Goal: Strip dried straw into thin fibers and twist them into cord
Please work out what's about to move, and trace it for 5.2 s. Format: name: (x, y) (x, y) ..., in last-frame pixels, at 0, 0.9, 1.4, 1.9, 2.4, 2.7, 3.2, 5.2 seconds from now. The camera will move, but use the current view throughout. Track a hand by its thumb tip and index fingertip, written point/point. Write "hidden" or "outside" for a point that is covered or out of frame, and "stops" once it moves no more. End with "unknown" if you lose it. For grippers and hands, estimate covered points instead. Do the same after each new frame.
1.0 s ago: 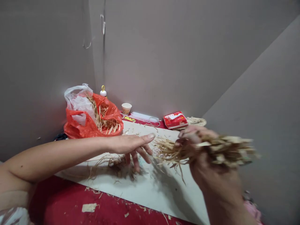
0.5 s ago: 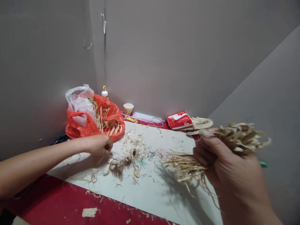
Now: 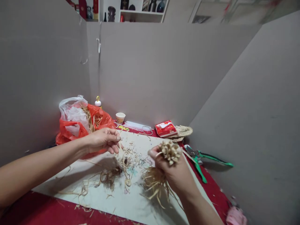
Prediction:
bundle of dried straw: (164, 164) (181, 159) (148, 169) (198, 154) (194, 154) (179, 155) (172, 160) (149, 171)
left hand: (123, 140)/(118, 141) (95, 165)/(94, 168) (120, 151)/(121, 152) (126, 151)/(124, 152) (130, 154)/(128, 153) (131, 150)/(131, 145) (125, 150)/(125, 151) (131, 176)/(134, 177)
right hand: (150, 152)/(151, 154) (178, 139)/(181, 157) (135, 168)/(133, 155) (191, 139)/(185, 141) (181, 137)/(189, 145) (169, 139)/(172, 141) (161, 141)/(162, 145) (149, 147)/(144, 148)

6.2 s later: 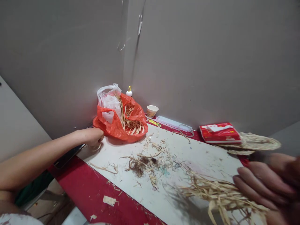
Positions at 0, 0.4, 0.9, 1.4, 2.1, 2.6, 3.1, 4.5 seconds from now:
bundle of dried straw: (230, 194) (202, 192) (185, 193) (227, 168) (239, 174) (206, 185) (270, 188) hidden
single straw strip: hidden (139, 140) (176, 147) hidden hidden hidden hidden hidden
single straw strip: hidden hidden hidden hidden (140, 147) (182, 146) hidden hidden
left hand: (98, 145)/(97, 146) (144, 143)/(136, 146) (178, 141)/(185, 142) (166, 176)/(164, 180) (144, 145)/(140, 143) (192, 155)/(183, 152) (140, 154)/(137, 151) (133, 186)/(132, 153)
right hand: (291, 150)/(290, 188) (193, 159)/(187, 170) (189, 154)/(172, 154) (223, 145)/(223, 155) (217, 154)/(224, 161) (184, 174)/(177, 162) outside unknown

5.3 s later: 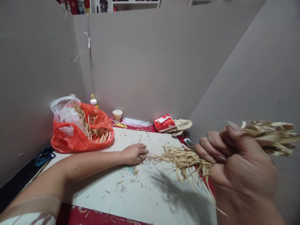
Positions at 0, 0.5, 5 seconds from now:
bundle of dried straw: (225, 150) (224, 136) (297, 148)
pile of straw scraps: (141, 159) (131, 163) (131, 163)
left hand: (146, 159)/(150, 153) (130, 133)/(129, 132) unknown
right hand: (219, 127)/(235, 150) (218, 111)/(232, 137) unknown

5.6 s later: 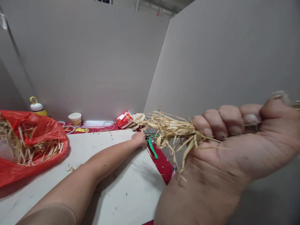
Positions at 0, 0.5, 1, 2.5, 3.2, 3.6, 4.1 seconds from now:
bundle of dried straw: (183, 130) (228, 127) (131, 133) (143, 120) stops
right hand: (263, 101)/(258, 129) (252, 101)/(250, 127) (115, 129)/(118, 127) (130, 107)/(137, 112) (130, 109)/(137, 114) (129, 110)/(138, 117) (129, 110)/(140, 117)

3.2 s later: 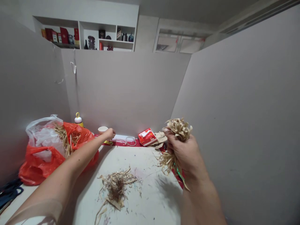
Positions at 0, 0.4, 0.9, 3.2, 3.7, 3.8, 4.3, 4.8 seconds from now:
bundle of dried straw: (175, 139) (174, 141) (175, 141) (189, 139) (201, 140) (202, 140) (218, 140) (204, 144)
left hand: (117, 137)/(116, 135) (114, 142)/(113, 140) (116, 153)/(118, 152) (148, 159)/(145, 151) (150, 186)/(151, 174) (153, 188)/(154, 174) (164, 178)/(161, 165) outside
right hand: (162, 131)/(167, 135) (161, 131)/(168, 137) (162, 131)/(170, 138) (177, 127)/(178, 134) (186, 128)/(183, 133) unknown

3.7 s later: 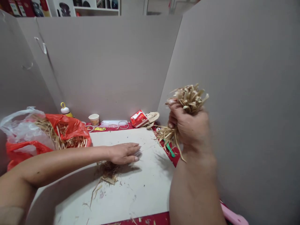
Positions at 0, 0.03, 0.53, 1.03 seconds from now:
bundle of dried straw: (182, 111) (183, 111) (198, 109) (184, 115)
left hand: (139, 162)/(141, 152) (142, 164)/(144, 151) (153, 154)/(151, 143) outside

